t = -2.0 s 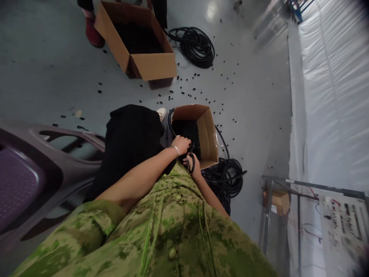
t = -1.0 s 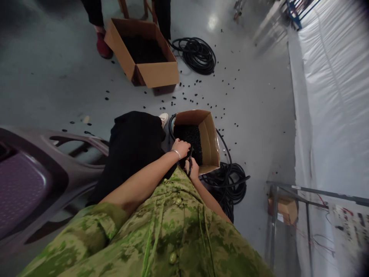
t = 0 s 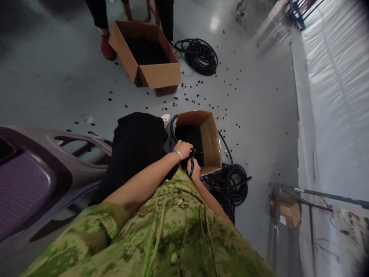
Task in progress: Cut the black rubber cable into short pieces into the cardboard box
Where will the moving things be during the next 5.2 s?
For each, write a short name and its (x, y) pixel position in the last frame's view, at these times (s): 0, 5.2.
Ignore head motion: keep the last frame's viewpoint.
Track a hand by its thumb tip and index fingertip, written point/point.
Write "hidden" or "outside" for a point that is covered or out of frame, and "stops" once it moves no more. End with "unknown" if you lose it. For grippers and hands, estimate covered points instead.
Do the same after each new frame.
black-handled scissors: (192, 163) (203, 173)
long black rubber cable: (172, 130) (174, 138)
left hand: (190, 150)/(191, 151) (197, 171)/(197, 169)
right hand: (188, 160)/(188, 162) (197, 166)/(196, 164)

